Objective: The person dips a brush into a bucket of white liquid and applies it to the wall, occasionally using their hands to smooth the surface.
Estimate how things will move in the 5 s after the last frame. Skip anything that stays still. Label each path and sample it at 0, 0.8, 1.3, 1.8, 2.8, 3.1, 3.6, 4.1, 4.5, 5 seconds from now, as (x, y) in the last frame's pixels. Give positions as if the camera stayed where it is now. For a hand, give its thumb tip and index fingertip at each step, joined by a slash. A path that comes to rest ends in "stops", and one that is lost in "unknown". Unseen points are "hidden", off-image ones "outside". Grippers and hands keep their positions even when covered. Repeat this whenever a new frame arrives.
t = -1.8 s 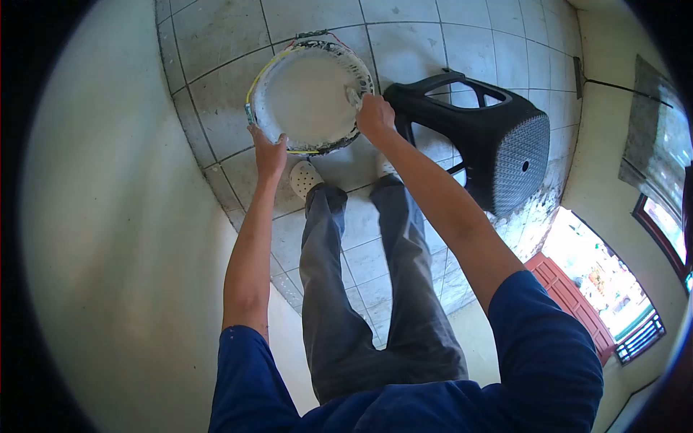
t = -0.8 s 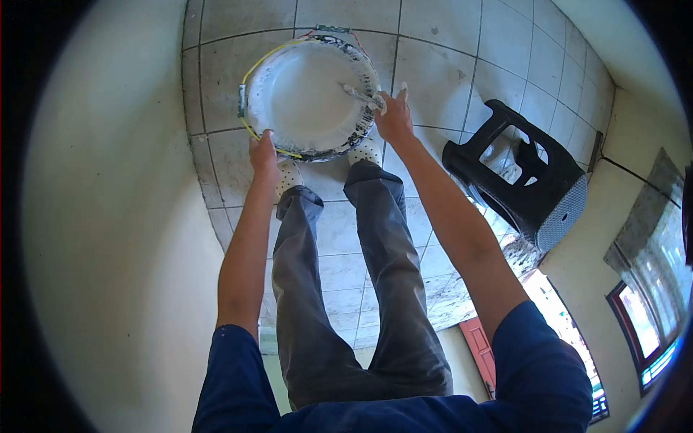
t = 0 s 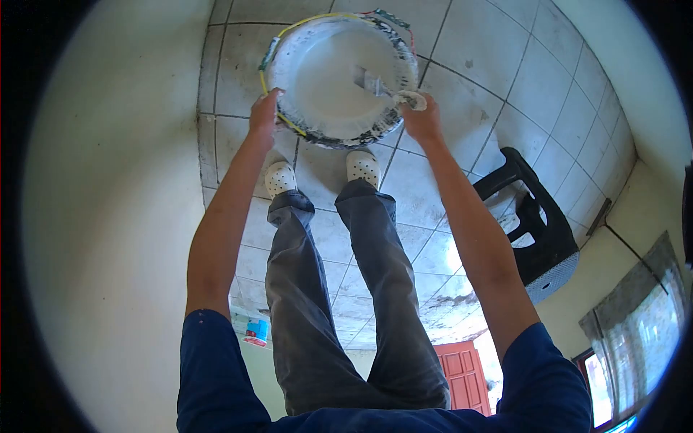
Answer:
paint bucket with yellow handle: (340, 79) (346, 72) (335, 84) (339, 90) (352, 68) (352, 68) (352, 68) (355, 71) (350, 71) (335, 82)
paint-covered brush: (388, 90) (355, 75) (331, 84) (335, 88) (365, 67) (375, 71) (362, 82) (362, 86) (362, 92) (352, 95)
left hand: (280, 91)/(281, 95) (284, 146)/(276, 132) (259, 147)/(255, 133) (265, 174)/(261, 157) (261, 154)/(256, 139) (252, 167)/(246, 155) (262, 169)/(259, 157) (314, 139)/(317, 130) (322, 142)/(319, 134) (326, 155)/(321, 148)
right hand: (401, 101)/(407, 94) (377, 77)/(379, 68) (338, 83)/(338, 72) (335, 95)/(331, 71) (377, 78)/(378, 62) (377, 71)/(382, 59) (353, 87)/(369, 66) (357, 93)/(369, 74) (360, 97)/(367, 85) (350, 108)/(353, 84)

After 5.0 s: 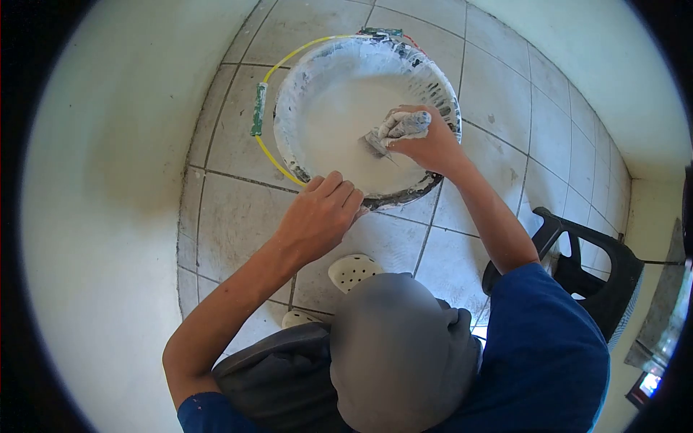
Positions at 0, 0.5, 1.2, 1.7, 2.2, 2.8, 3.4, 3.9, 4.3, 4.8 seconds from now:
paint bucket with yellow handle: (366, 119) (342, 134) stops
paint-covered brush: (393, 130) (404, 120) (432, 210) (449, 125) hidden (124, 275) (144, 226) (66, 248) hidden (151, 262)
left hand: (358, 214)/(353, 200) (268, 189)/(259, 169) (250, 230)/(244, 217) (246, 233)/(242, 221) (210, 242)/(210, 231) (187, 307)/(182, 299) (191, 282)/(185, 269) (183, 281)/(178, 272) (186, 283)/(181, 273) (191, 289)/(186, 276)
right hand: (391, 147)/(393, 116) (406, 118)/(403, 104) (433, 211)/(434, 201) (474, 125)/(461, 113) unknown

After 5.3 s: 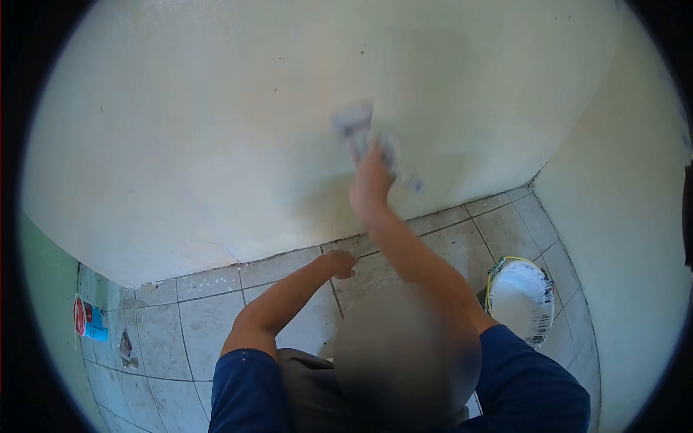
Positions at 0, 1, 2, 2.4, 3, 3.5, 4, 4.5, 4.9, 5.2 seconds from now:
paint-covered brush: (370, 141) (372, 162) (394, 27) (345, 222) (356, 230) (378, 218) (372, 204) (365, 208) (330, 176) (311, 244)
left hand: (351, 275)/(350, 266) (372, 273)/(370, 266) (354, 278)/(352, 269) (347, 290)/(346, 279) (338, 282)/(336, 273) (336, 281)/(335, 274) (341, 278)/(341, 271) (339, 277)/(338, 270) (335, 276)/(334, 271) (326, 287)/(327, 283)
right hand: (375, 143)/(385, 140) (375, 166)/(357, 157) (362, 46)/(342, 30) (350, 227)/(336, 224) (363, 238)/(350, 232) (377, 233)/(366, 223) (379, 225)/(368, 215) (372, 222)/(363, 214) (326, 189)/(318, 179) (312, 243)/(298, 236)

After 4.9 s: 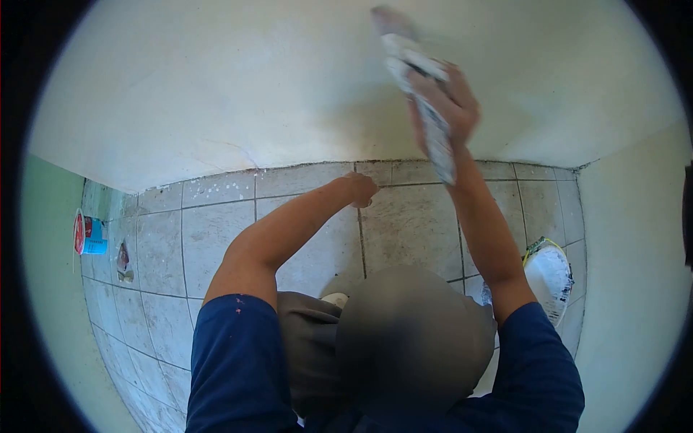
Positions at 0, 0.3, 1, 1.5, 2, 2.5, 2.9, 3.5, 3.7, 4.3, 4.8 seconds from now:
paint-covered brush: (415, 82) (352, 163) (421, 169) (580, 263) (544, 290) (541, 290) (560, 289) (486, 186) (415, 169) (305, 154) (271, 87)
left hand: (367, 203)/(367, 196) (353, 214)/(355, 209) (362, 215)/(364, 208) (450, 235)/(456, 233) (508, 289)/(525, 286) (509, 283)/(525, 283) (488, 241)/(494, 236) (359, 229)/(362, 219) (336, 229)/(340, 222) (301, 205)/(306, 199) (281, 196)/(283, 190)
right hand: (403, 97)/(398, 81) (355, 161)/(339, 149) (412, 174)/(408, 163) (583, 263)/(585, 252) (542, 287)/(546, 283) (546, 288)/(544, 283) (560, 298)/(562, 288) (511, 199)/(503, 177) (434, 173)/(431, 153) (314, 145)/(316, 137) (262, 75)/(283, 63)

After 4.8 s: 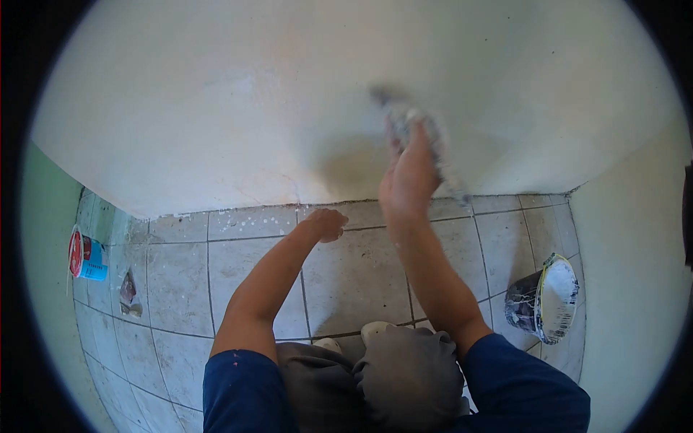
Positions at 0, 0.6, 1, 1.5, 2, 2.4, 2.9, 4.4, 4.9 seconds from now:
paint-covered brush: (417, 132) (378, 174) (405, 69) (429, 20) (333, 147) (303, 160) (255, 61) (241, 197) (213, 180)
left hand: (339, 231)/(339, 226) (344, 236)/(346, 228) (348, 233)/(347, 225) (339, 232)/(339, 225) (337, 241)/(337, 233) (337, 238)/(339, 229) (329, 241)/(330, 233) (329, 240)/(330, 233) (268, 246)/(265, 237)
right hand: (417, 121)/(425, 113) (387, 180)/(365, 174) (408, 95)/(385, 69) (402, 36)/(373, 7) (336, 154)/(320, 142) (313, 170)/(297, 159) (258, 83)/(235, 65) (236, 195)/(238, 193) (221, 185)/(211, 181)

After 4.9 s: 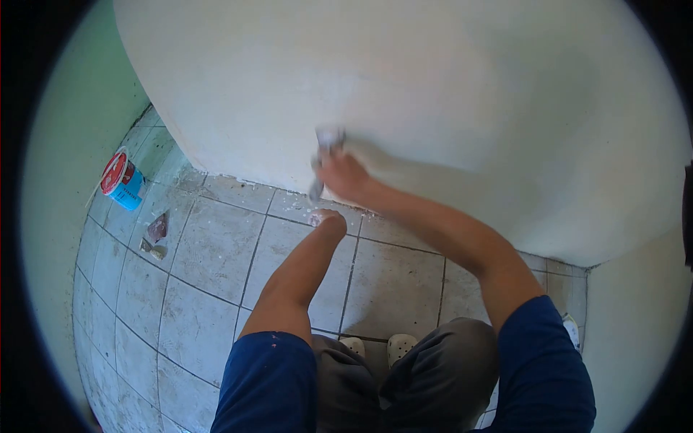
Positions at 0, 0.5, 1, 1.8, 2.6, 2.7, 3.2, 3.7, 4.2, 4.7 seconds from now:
paint-covered brush: (325, 159) (532, 145) (533, 183) (523, 197) (441, 215) (436, 222) (430, 205) (405, 190) (421, 190) (520, 234)
left hand: (334, 237)/(331, 228) (370, 245)/(369, 240) (389, 249)/(387, 242) (397, 246)/(396, 238) (389, 250)/(387, 243) (391, 253)/(389, 244) (391, 254)/(389, 248) (382, 254)/(380, 245) (358, 244)/(357, 241) (434, 273)/(433, 268)
right hand: (331, 166)/(323, 160) (512, 145)/(511, 129) (525, 186)/(526, 172) (517, 206)/(518, 196) (440, 221)/(435, 208) (438, 223)/(433, 212) (427, 208)/(423, 199) (406, 196)/(398, 185) (421, 194)/(414, 182) (518, 236)/(519, 226)

